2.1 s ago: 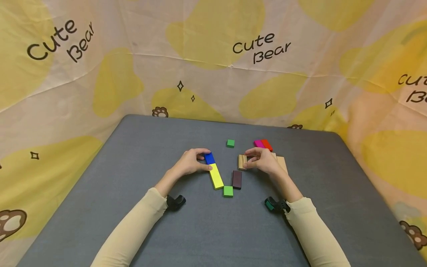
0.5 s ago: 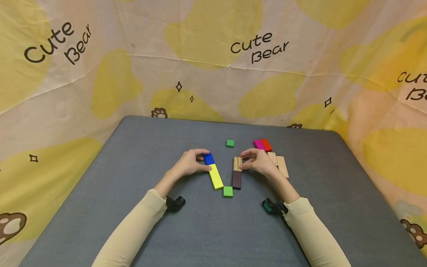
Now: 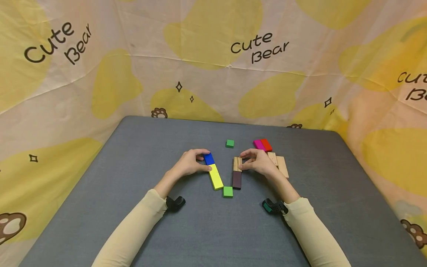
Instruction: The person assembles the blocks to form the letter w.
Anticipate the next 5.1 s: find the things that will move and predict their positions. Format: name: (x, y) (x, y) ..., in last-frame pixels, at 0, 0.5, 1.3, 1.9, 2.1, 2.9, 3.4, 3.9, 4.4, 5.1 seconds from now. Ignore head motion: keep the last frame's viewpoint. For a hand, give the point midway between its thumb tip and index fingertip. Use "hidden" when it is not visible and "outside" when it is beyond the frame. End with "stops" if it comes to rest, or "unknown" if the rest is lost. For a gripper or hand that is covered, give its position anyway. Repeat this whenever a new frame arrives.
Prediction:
right hand: (237, 162) (237, 162) (237, 162) (238, 159) (239, 152) (232, 143) (230, 143) (230, 143) (230, 144) (236, 143)

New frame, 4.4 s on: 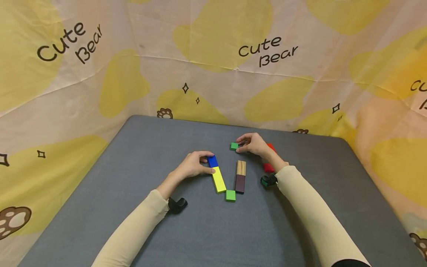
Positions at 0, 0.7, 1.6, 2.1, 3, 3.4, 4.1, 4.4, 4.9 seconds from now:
darker green square block: (234, 146) (242, 146) (251, 158) stops
right hand: (235, 147) (241, 146) (250, 158) stops

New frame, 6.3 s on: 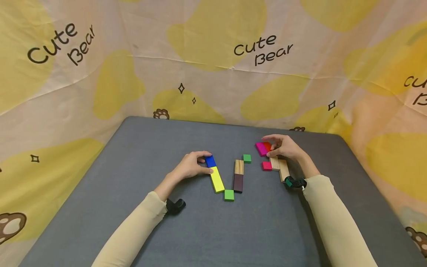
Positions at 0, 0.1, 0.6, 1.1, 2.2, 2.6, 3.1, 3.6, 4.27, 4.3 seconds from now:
magenta rectangular block: (261, 149) (261, 149) (261, 149) (260, 149) (261, 149) (262, 149) (259, 158) (259, 166) (258, 170) (258, 170)
right hand: (263, 148) (262, 148) (260, 149) (260, 149) (259, 149) (261, 148) (258, 156) (256, 164) (255, 168) (255, 168)

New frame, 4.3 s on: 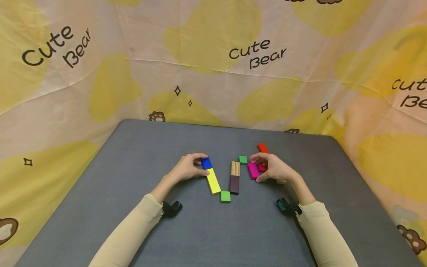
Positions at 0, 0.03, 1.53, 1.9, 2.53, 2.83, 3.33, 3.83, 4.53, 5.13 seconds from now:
right hand: (251, 169) (251, 169) (250, 169) (250, 168) (250, 169) (249, 169) (249, 170) (256, 163) (267, 160) (268, 163)

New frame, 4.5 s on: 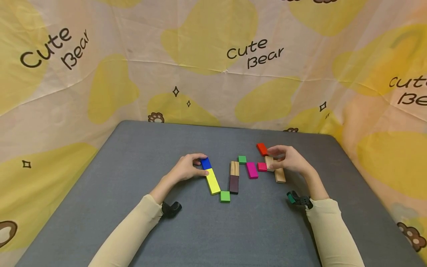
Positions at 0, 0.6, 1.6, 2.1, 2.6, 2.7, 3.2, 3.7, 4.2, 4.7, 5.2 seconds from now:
short pale wooden block: (270, 162) (270, 162) (270, 163) (270, 162) (270, 162) (270, 161) (271, 157) (265, 169) (264, 185) (262, 188) (261, 188)
right hand: (266, 159) (267, 162) (267, 162) (266, 163) (266, 161) (266, 161) (267, 157) (260, 168) (260, 184) stops

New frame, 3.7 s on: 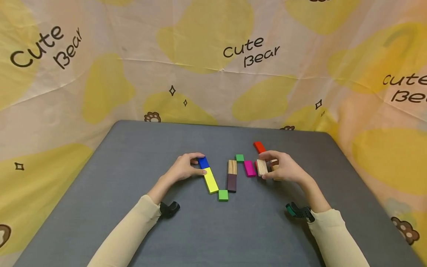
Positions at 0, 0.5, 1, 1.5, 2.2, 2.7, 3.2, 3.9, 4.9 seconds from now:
short pale wooden block: (262, 168) (261, 183) (260, 186) (259, 186) (257, 185) stops
right hand: (258, 167) (257, 183) (257, 187) (258, 186) (255, 183) stops

